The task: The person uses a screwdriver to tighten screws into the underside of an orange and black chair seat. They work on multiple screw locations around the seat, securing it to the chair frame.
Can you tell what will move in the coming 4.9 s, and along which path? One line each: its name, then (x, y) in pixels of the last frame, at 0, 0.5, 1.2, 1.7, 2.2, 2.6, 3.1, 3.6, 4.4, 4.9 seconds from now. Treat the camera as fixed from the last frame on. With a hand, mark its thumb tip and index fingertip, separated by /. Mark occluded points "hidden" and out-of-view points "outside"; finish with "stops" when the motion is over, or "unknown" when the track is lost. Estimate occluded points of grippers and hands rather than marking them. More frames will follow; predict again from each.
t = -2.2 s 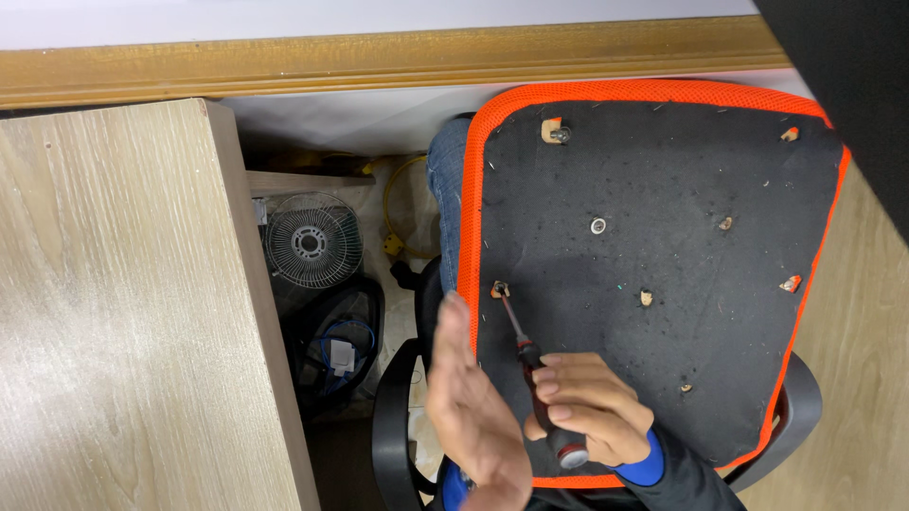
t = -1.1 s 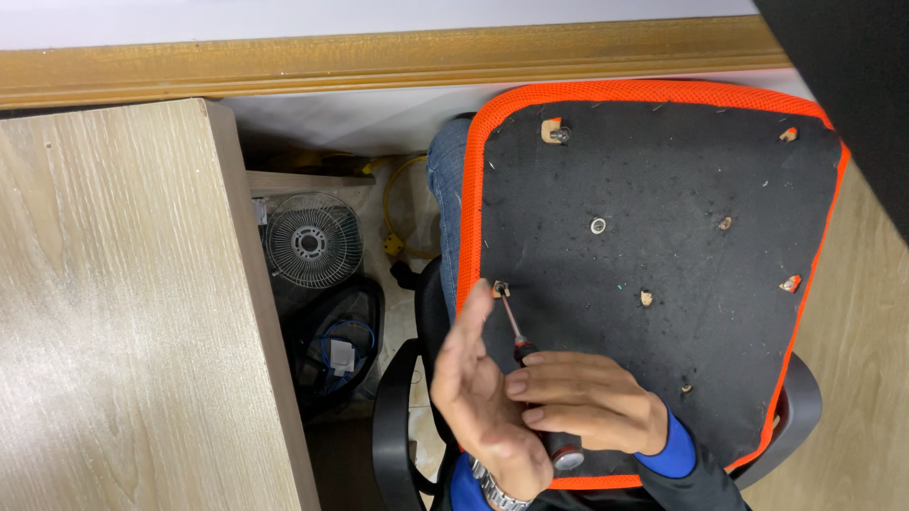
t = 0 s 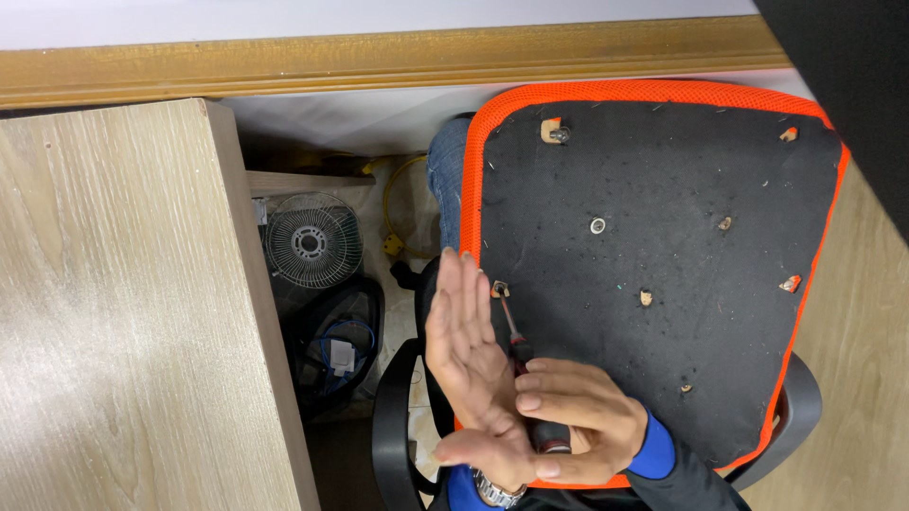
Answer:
red and black screwdriver: (531, 380) (575, 374) (586, 371) (580, 369) (575, 393) (574, 423) (569, 400) (567, 389) (584, 353) (579, 354)
orange and black chair seat: (646, 273) (646, 273) (648, 275) (646, 272) (641, 279) (632, 289) (644, 278) (649, 274) stops
left hand: (449, 466)/(446, 295) (522, 322)/(503, 280) (532, 325)/(478, 269) (528, 323)/(474, 267) (524, 334)/(464, 278) (522, 347)/(443, 287) (533, 321)/(461, 257) (533, 317)/(476, 252) (523, 292)/(491, 237) (510, 291)/(504, 278)
right hand: (544, 453)/(553, 457) (591, 405)/(585, 347) (594, 390)/(611, 360) (570, 381)/(626, 395) (582, 424)/(644, 464) (575, 456)/(605, 446) (550, 432)/(615, 466) (566, 402)/(626, 456) (577, 371)/(629, 392) (574, 353)/(616, 376)

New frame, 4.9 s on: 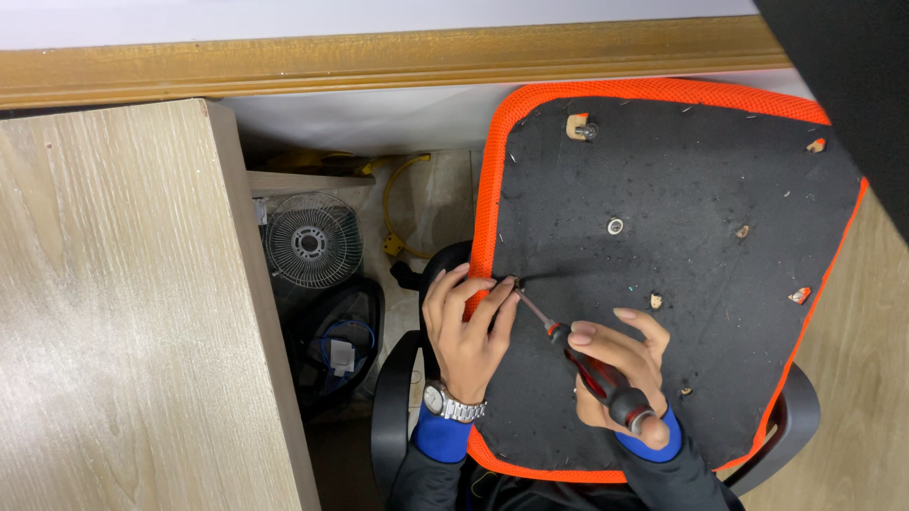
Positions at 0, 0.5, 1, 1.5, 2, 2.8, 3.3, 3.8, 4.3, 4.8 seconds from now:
left hand: (514, 293)/(509, 281) (538, 311)/(504, 258) (543, 309)/(486, 249) unknown
right hand: (579, 358)/(622, 382) (575, 363)/(622, 370) (574, 363)/(631, 369) (583, 358)/(645, 371) (581, 359)/(617, 343) (593, 365)/(676, 404) (579, 367)/(615, 370) (578, 361)/(626, 384) (570, 380)/(609, 376) (573, 381)/(628, 384)

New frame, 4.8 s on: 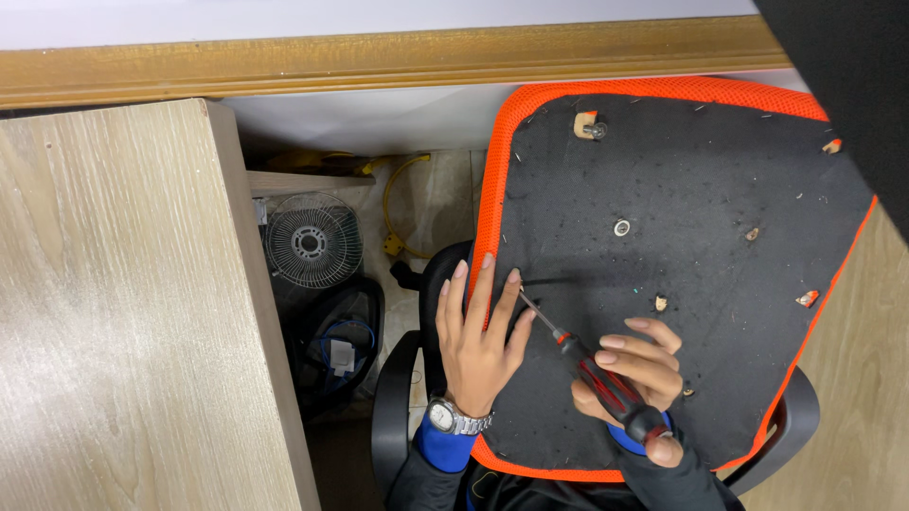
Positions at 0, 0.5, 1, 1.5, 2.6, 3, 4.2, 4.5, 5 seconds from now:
red and black screwdriver: (592, 369) (595, 362) (597, 357) (593, 356) (608, 337) (608, 335) (590, 359) (587, 360) (592, 355)
left hand: (530, 307)/(515, 273) (527, 305)/(508, 283) (526, 304)/(504, 283) (528, 304)/(494, 268) (529, 303)/(501, 282) (529, 303)/(501, 282) (527, 304)/(505, 279) (539, 310)/(493, 257) (537, 310)/(488, 257)
right hand: (574, 382)/(629, 385) (585, 379)/(657, 408) (584, 362)/(613, 355) (584, 357)/(628, 375) (609, 352)/(703, 375) (611, 354)/(708, 377) (573, 374)/(604, 359) (574, 366)/(595, 360) (578, 375)/(612, 365)

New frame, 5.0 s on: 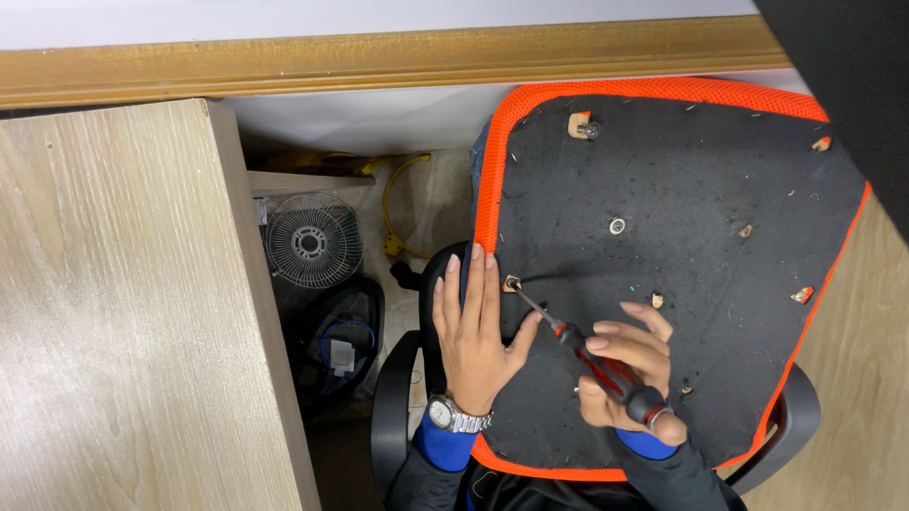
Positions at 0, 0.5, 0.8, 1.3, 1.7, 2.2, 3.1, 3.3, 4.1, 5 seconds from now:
right hand: (577, 375)/(610, 365) (590, 356)/(630, 378) (590, 362)/(640, 380) (581, 360)/(609, 355) (579, 358)/(640, 361) (590, 370)/(656, 394) (599, 395)/(677, 421) (595, 382)/(673, 405) (607, 374)/(661, 375) (586, 367)/(639, 372)

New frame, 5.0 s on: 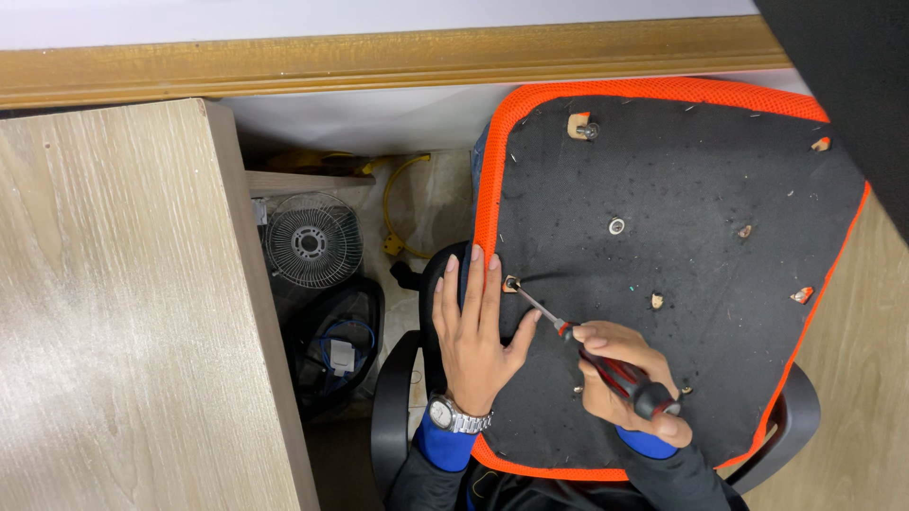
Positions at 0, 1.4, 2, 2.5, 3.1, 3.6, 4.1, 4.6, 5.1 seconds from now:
red and black screwdriver: (594, 353) (590, 362) (576, 370) (571, 377) (563, 377) (564, 375) (580, 364) stops
left hand: (534, 310)/(491, 258) (563, 335)/(569, 322) (567, 358)/(569, 350) (552, 335)/(557, 316) (541, 325)/(550, 307) (530, 320)/(542, 305) (523, 304)/(527, 291) (513, 296)/(516, 286) (522, 311)/(531, 292)
right hand: (587, 366)/(639, 372) (583, 398)/(614, 376) (606, 435)/(621, 411) (581, 441)/(599, 418) (602, 462)/(570, 385) (594, 450)/(572, 370) (568, 396)/(630, 424) (574, 383)/(639, 433) (591, 400)/(663, 430)

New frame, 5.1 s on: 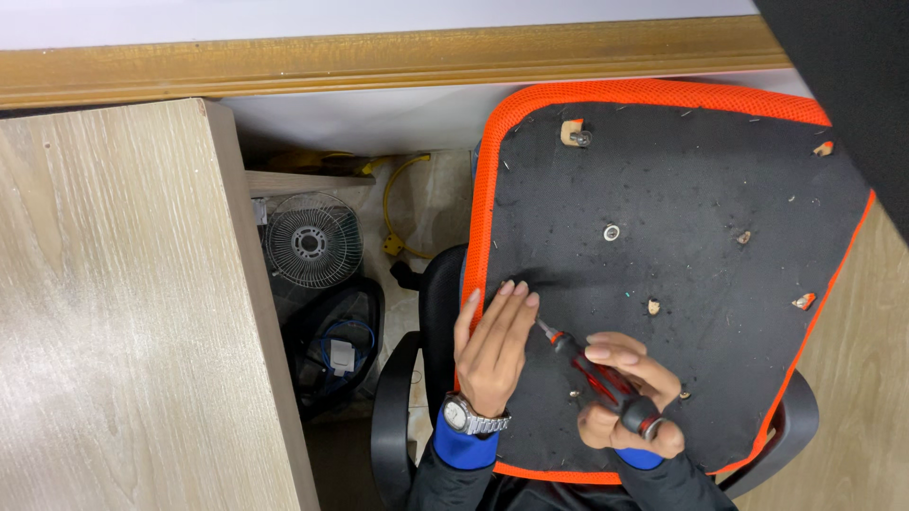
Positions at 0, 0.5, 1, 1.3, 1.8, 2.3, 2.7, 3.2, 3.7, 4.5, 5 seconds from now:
red and black screwdriver: (584, 365) (587, 357) (581, 365) (570, 373) (574, 372) (564, 376) (587, 365) (565, 384) (569, 375) (580, 362) (559, 373)
left hand: (522, 311)/(531, 291) (574, 356)/(556, 334) (585, 384)/(590, 392) (561, 362)/(563, 366) (533, 320)/(538, 311) (519, 297)/(516, 279) (517, 298)/(515, 284) (517, 301)/(516, 285) (511, 302)/(511, 287) (549, 351)/(544, 335) (571, 424)/(565, 404)
right hand: (590, 399)/(662, 430) (597, 391)/(651, 404) (617, 429)/(636, 409) (588, 437)/(621, 438) (567, 414)/(612, 448) (563, 430)/(592, 423) (617, 416)/(638, 395) (602, 479)/(601, 459) (581, 433)/(599, 398) (614, 414)/(594, 363) (578, 438)/(597, 447)

